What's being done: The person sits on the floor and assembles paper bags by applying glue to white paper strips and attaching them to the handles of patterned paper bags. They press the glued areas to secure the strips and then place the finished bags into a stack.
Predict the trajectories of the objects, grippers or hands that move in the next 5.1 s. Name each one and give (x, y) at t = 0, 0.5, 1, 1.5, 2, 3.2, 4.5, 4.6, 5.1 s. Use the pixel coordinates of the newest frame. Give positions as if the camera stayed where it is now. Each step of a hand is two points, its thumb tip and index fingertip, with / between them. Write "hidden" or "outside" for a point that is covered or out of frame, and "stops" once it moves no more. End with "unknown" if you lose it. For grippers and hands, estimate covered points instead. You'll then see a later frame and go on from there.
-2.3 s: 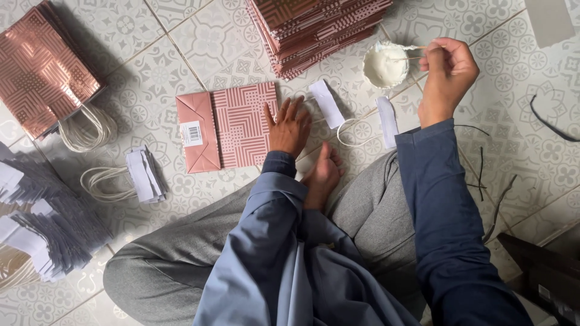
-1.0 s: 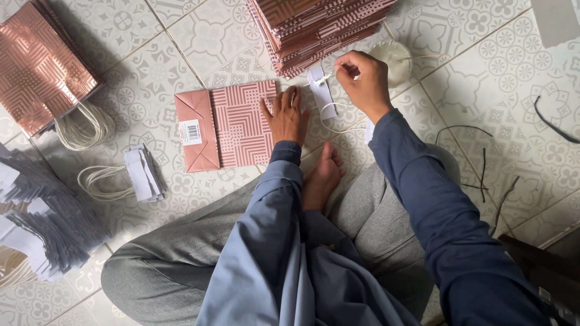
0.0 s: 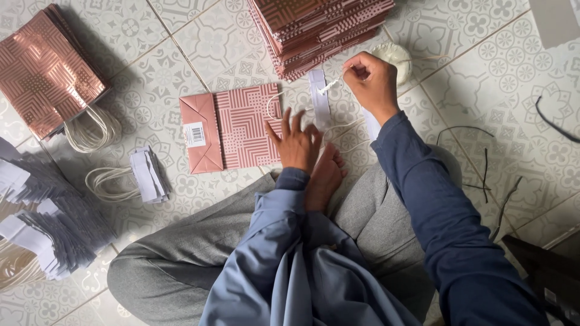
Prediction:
glue applicator stick: (336, 81) (334, 76) (332, 110) (328, 84) (333, 82) (423, 60) (408, 75) stops
left hand: (322, 135)/(314, 132) (298, 110)/(298, 94) (299, 106)/(296, 89) (299, 108)/(297, 89) (299, 109)/(297, 89) (298, 110)/(296, 89) (297, 108)/(293, 91) (298, 110)/(293, 97) (302, 112)/(301, 109)
right hand: (349, 72)/(344, 73) (344, 70)/(340, 66) (337, 102)/(334, 103) (335, 86)/(327, 85) (337, 75)/(331, 71) (441, 60)/(441, 54) (414, 91)/(414, 78) (415, 94)/(413, 80) (417, 88)/(417, 84)

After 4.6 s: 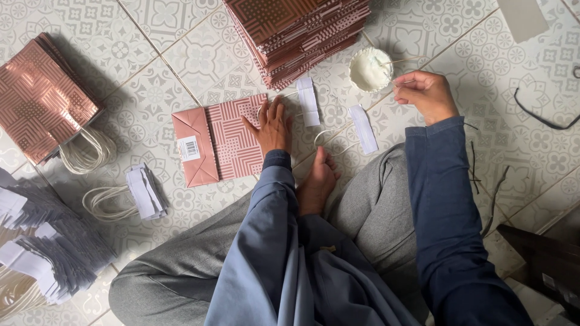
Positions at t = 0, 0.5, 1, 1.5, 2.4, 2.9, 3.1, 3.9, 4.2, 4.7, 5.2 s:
white cord handle with paper strip: (301, 103) (303, 103) (320, 107) (320, 105) (326, 76) (301, 133) (287, 127) (290, 124) stops
left hand: (288, 117)/(282, 105) (292, 119)/(291, 116) (310, 125)/(308, 127) (314, 125)/(311, 126) (288, 140)/(252, 120) (260, 135)/(243, 117) (254, 134)/(241, 117) (258, 130)/(252, 116) (264, 130)/(253, 114) (266, 130)/(254, 114) (269, 131)/(254, 114)
right hand: (398, 94)/(395, 81) (399, 88)/(399, 84) (390, 97)/(392, 88) (387, 84)/(394, 88) (337, 91)/(342, 76) (313, 120)/(311, 116) (301, 116)/(300, 114) (291, 113)/(285, 109) (292, 112)/(285, 110) stops

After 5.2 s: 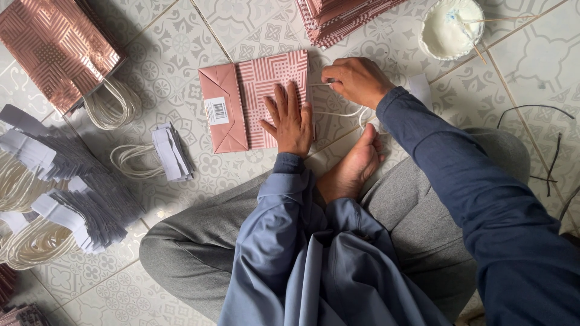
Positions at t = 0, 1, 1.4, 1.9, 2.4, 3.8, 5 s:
pink patterned paper bag: (256, 101) (258, 103) (253, 104) (248, 100) (243, 97) (206, 118) (225, 108)
white cord handle with paper strip: (332, 100) (334, 102) (328, 100) (314, 104) (311, 102) (261, 155) (207, 123)
white cord handle with paper strip: (405, 100) (405, 100) (405, 100) (405, 100) (405, 100) (405, 100) (374, 87)
left hand: (305, 105)/(289, 82) (316, 107)/(299, 84) (307, 94)/(301, 77) (312, 94)/(304, 66) (313, 92)/(304, 65) (158, 142)/(145, 121) (271, 128)/(266, 106)
right hand: (337, 82)/(328, 82) (337, 82)/(329, 84) (332, 87)/(329, 79) (315, 82)/(308, 75) (315, 82)/(310, 69) (284, 171)/(253, 160) (402, 95)/(401, 86)

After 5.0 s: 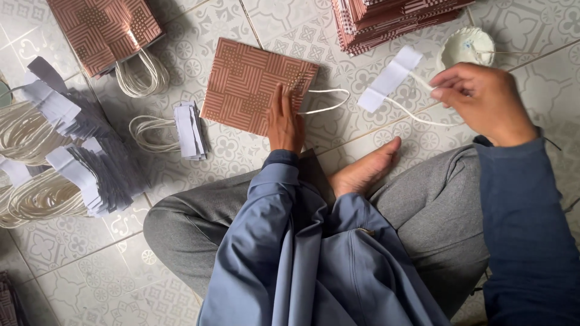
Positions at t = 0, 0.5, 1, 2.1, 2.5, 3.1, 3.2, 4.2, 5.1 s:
pink patterned paper bag: (259, 89) (255, 85) (255, 84) (257, 84) (257, 83) (259, 81) (258, 81) (257, 82) (245, 75)
white cord handle with paper strip: (402, 88) (314, 111) (313, 108) (318, 115) (324, 115) (328, 113) (327, 113) (325, 107) (325, 107)
left hand: (294, 118)/(293, 96) (279, 112)/(282, 87) (280, 113)/(281, 84) (289, 116)/(288, 88) (295, 118)/(290, 90) (309, 79)/(302, 56) (309, 81)/(303, 57) (308, 80)/(303, 55) (305, 79)/(297, 54)
right hand: (431, 94)/(430, 87) (334, 104)/(330, 100) (325, 95)/(322, 91) (328, 100)/(324, 96) (326, 100)/(323, 96) (327, 99)/(326, 97) (327, 99)/(328, 97) (325, 137)/(313, 130) (276, 79)/(282, 48)

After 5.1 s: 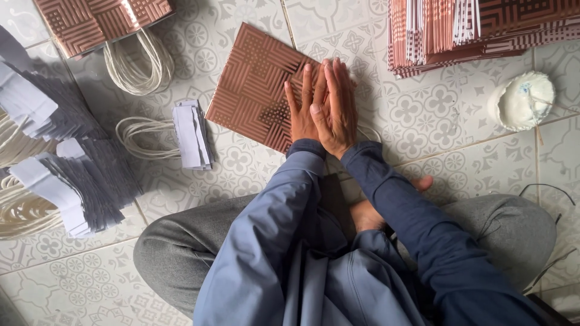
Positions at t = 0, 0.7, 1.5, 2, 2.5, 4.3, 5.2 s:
pink patterned paper bag: (275, 91) (279, 103) (242, 65) (118, 4) (111, 3) stops
pink patterned paper bag: hidden hidden hidden hidden outside (448, 11) (293, 119)
white cord handle with paper strip: (368, 134) (355, 148) (318, 165) (142, 70) hidden hidden hidden
white cord handle with paper strip: (366, 139) (352, 149) (319, 159) (148, 72) hidden hidden hidden
left hand: (339, 97)/(336, 68) (284, 130)/(267, 105) (236, 139)/(202, 114) (95, 21)/(60, 3) (66, 4)/outside (374, 64)/outside (254, 125)/(232, 107)
right hand: (314, 106)/(327, 68) (349, 85)/(345, 71) (330, 79)/(336, 40) (168, 13)/outside (172, 26)/outside unknown

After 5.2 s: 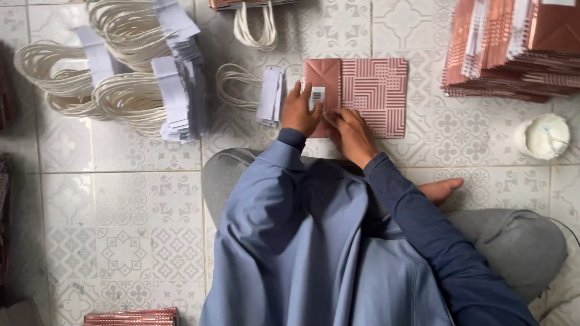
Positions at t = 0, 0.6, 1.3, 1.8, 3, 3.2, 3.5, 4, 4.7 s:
glue applicator stick: (551, 145) (551, 145) (551, 145) (551, 145) (480, 124) (466, 145) (459, 140) (448, 158) (466, 150)
pair of white cord handles with paper strips: hidden hidden (334, 94) (432, 130) stops
left hand: (318, 99)/(304, 80) (239, 94)/(225, 69) (283, 84)/(279, 68) (408, 120)/(425, 96) (419, 146)/(436, 121) stops
right hand: (325, 130)/(326, 111) (278, 105)/(281, 88) (350, 102)/(357, 86) (552, 165)/(577, 148) (493, 126)/(490, 121) (472, 148)/(466, 149) (472, 137)/(469, 134) (464, 169)/(450, 165) (486, 154)/(479, 154)

